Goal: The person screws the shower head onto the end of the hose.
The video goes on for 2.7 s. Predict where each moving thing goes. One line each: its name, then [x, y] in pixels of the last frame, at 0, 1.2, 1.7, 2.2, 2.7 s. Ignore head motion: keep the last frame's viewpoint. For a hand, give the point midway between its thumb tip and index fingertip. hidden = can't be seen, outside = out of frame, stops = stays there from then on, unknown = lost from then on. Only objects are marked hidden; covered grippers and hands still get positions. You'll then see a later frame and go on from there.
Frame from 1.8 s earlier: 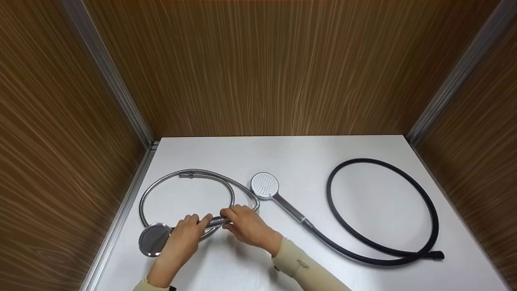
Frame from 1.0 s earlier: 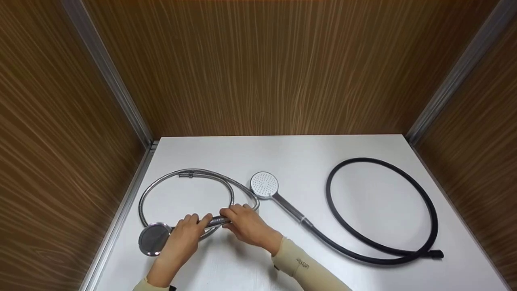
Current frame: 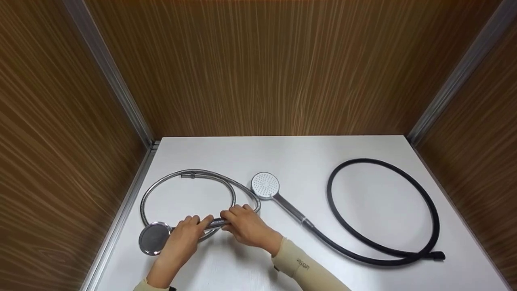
chrome shower head with dark round face: [158, 238] [165, 249] [168, 252] [169, 255] [170, 259]
left hand: [212, 224] [214, 235] [215, 240] stops
right hand: [226, 220] [230, 232] [231, 236] stops

